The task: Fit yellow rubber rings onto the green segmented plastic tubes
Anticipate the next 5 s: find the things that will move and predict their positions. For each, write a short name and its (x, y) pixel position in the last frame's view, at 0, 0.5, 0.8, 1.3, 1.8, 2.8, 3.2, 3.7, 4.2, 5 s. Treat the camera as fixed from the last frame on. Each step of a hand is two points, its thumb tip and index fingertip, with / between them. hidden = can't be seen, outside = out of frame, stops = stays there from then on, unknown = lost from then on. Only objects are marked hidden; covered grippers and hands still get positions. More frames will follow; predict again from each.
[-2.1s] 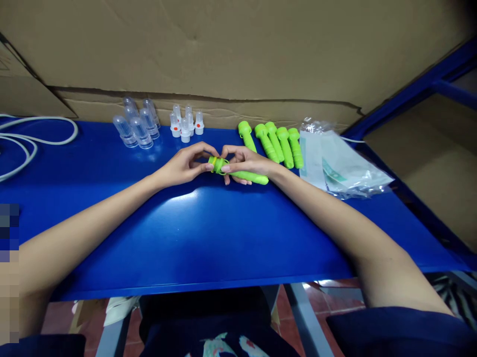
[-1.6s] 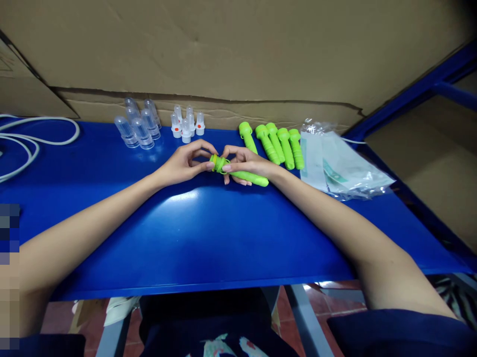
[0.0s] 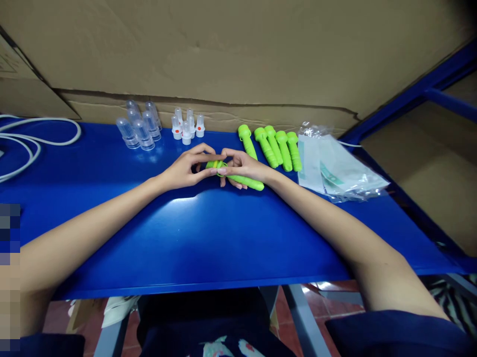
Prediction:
green segmented plastic tube: (236, 177) (236, 176) (231, 177) (227, 172) (219, 176) (219, 177) (218, 177) (216, 179) (223, 182) (235, 178)
yellow rubber ring: (215, 167) (215, 163) (213, 160) (220, 150) (220, 151) (221, 151) (220, 152) (217, 154) (216, 159) (215, 166)
left hand: (220, 173)/(227, 160) (218, 164)/(220, 158) (214, 161)/(214, 149) (219, 157)/(220, 148) (217, 156)/(219, 151) (219, 158)/(218, 153) (220, 159)/(215, 153) (217, 161)/(210, 157) (218, 165)/(210, 161) (218, 171)/(220, 161)
right hand: (218, 172)/(221, 165) (217, 168)/(221, 162) (214, 167)/(215, 149) (219, 154)/(220, 144) (218, 159)/(224, 150) (220, 161)/(220, 150) (219, 161)/(222, 153) (220, 160)/(222, 154) (218, 160)/(224, 157) (220, 183)/(219, 161)

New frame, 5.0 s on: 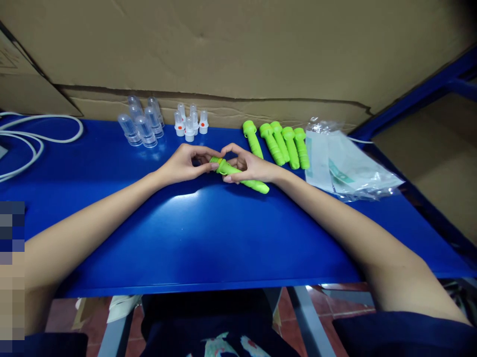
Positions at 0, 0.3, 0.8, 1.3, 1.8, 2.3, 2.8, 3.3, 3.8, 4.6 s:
green segmented plastic tube: (239, 176) (238, 176) (241, 175) (240, 174) (243, 171) (244, 169) (246, 169) (246, 167) (246, 167) (242, 166)
yellow rubber ring: (218, 164) (218, 163) (217, 164) (214, 164) (217, 158) (219, 158) (220, 158) (219, 156) (217, 161) (216, 154)
left hand: (222, 169)/(224, 158) (215, 166)/(226, 156) (214, 163)/(225, 159) (221, 179)/(220, 160) (218, 171)/(220, 152) (218, 169)/(224, 151) (222, 170)/(226, 151) (214, 164)/(226, 148) (221, 174)/(222, 156) (213, 165)/(225, 136)
right hand: (224, 182)/(222, 158) (224, 181)/(222, 158) (225, 178)/(221, 158) (227, 179)/(216, 160) (232, 174)/(218, 157) (232, 172)/(219, 157) (234, 171)/(219, 159) (233, 164)/(223, 160) (234, 165)/(222, 163) (229, 159)/(228, 160)

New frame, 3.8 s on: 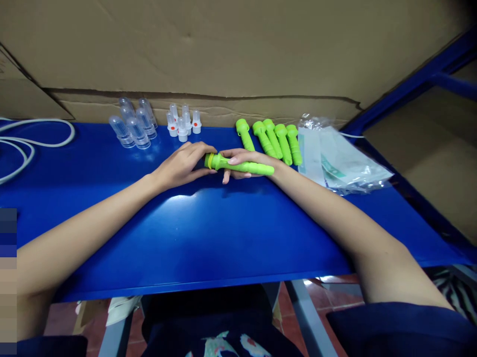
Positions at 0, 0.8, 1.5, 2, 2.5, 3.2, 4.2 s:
left hand: (215, 173)/(216, 156) (207, 164)/(218, 136) (207, 167)/(217, 149) (206, 165)/(218, 144) (207, 166)/(220, 146) (211, 165)/(217, 152) (215, 166)/(218, 153)
right hand: (227, 164)/(216, 162) (223, 158)/(222, 159) (230, 164)/(219, 170) (228, 161)/(223, 174) (228, 161)/(220, 174) stops

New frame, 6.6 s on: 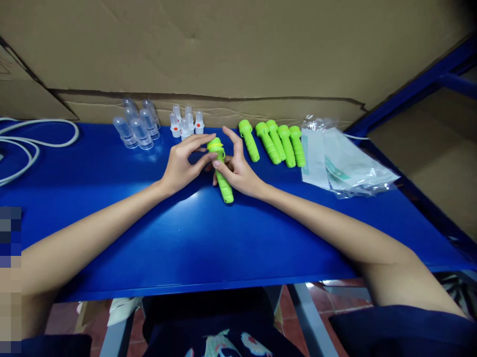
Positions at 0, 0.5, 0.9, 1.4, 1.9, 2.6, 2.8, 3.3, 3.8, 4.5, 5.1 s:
left hand: (216, 155)/(217, 137) (217, 155)/(215, 151) (217, 154)/(213, 156) (217, 156)/(214, 157) (219, 161)/(212, 152) (217, 159)/(210, 151) (217, 158)/(209, 152) (216, 157)/(206, 155) (218, 157)/(206, 146) (215, 152)/(213, 133) (222, 156)/(209, 148)
right hand: (209, 162)/(215, 135) (210, 163)/(217, 148) (208, 167)/(212, 146) (210, 168)/(218, 152) (213, 165)/(221, 149) (218, 164)/(223, 151) (218, 163)/(223, 149) (216, 164)/(222, 151) (216, 163)/(224, 150) (217, 162)/(223, 144) (210, 165)/(223, 146)

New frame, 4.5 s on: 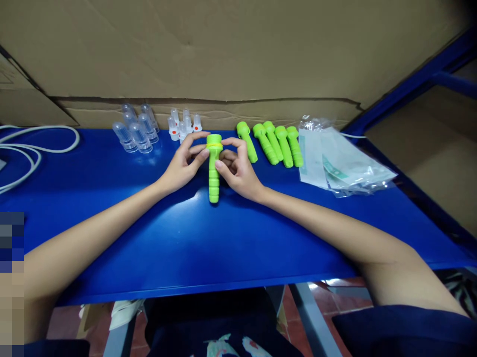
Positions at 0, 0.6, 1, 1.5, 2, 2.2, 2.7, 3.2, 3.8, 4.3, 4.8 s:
green segmented plastic tube: (214, 170) (216, 171) (217, 174) (217, 175) (220, 176) (222, 175) (222, 175) (223, 175) (222, 175) (223, 172) (222, 170)
left hand: (212, 155)/(210, 136) (219, 158)/(207, 150) (217, 159)/(204, 152) (216, 159)/(205, 154) (217, 161)/(205, 156) (217, 163)/(205, 157) (217, 163)/(204, 158) (218, 162)/(206, 155) (218, 162)/(202, 163) (217, 155)/(208, 153) (214, 155)/(209, 152)
right hand: (214, 164)/(221, 146) (208, 168)/(220, 148) (205, 171)/(219, 150) (209, 169)/(220, 153) (213, 169)/(221, 153) (211, 169)/(220, 152) (211, 168)/(219, 153) (212, 167)/(213, 152) (211, 168)/(212, 154) (210, 165)/(220, 145) (209, 169)/(221, 145)

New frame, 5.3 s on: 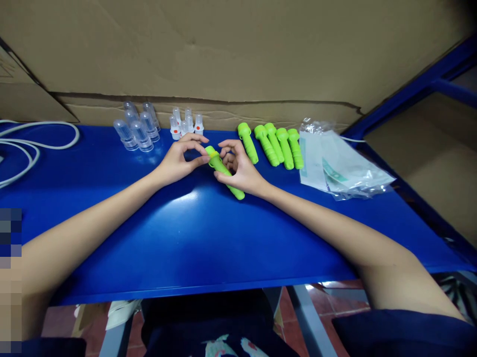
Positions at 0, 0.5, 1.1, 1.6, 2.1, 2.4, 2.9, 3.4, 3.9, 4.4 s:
green segmented plastic tube: (225, 174) (226, 168) (225, 169) (226, 169) (232, 171) (232, 172) (234, 178) (233, 183) (233, 186) (232, 179)
yellow rubber ring: (213, 156) (215, 151) (213, 151) (209, 159) (214, 165) (215, 167) (219, 181) (217, 189) (217, 193) (216, 183)
left hand: (212, 160)/(207, 159) (208, 149)/(201, 150) (211, 154)/(211, 143) (214, 162)/(215, 152) (216, 178)/(216, 158) (217, 181)/(211, 162) (219, 188)/(214, 175) (221, 194)/(214, 189) (219, 192)/(209, 190) (216, 182)/(199, 184)
right hand: (212, 175)/(220, 148) (214, 171)/(221, 145) (213, 171)/(219, 147) (217, 175)/(212, 159) (226, 175)/(220, 169) (228, 178)/(221, 171) (234, 187)/(219, 179) (233, 195)/(217, 185) (234, 196)/(220, 187) (235, 189)/(220, 181)

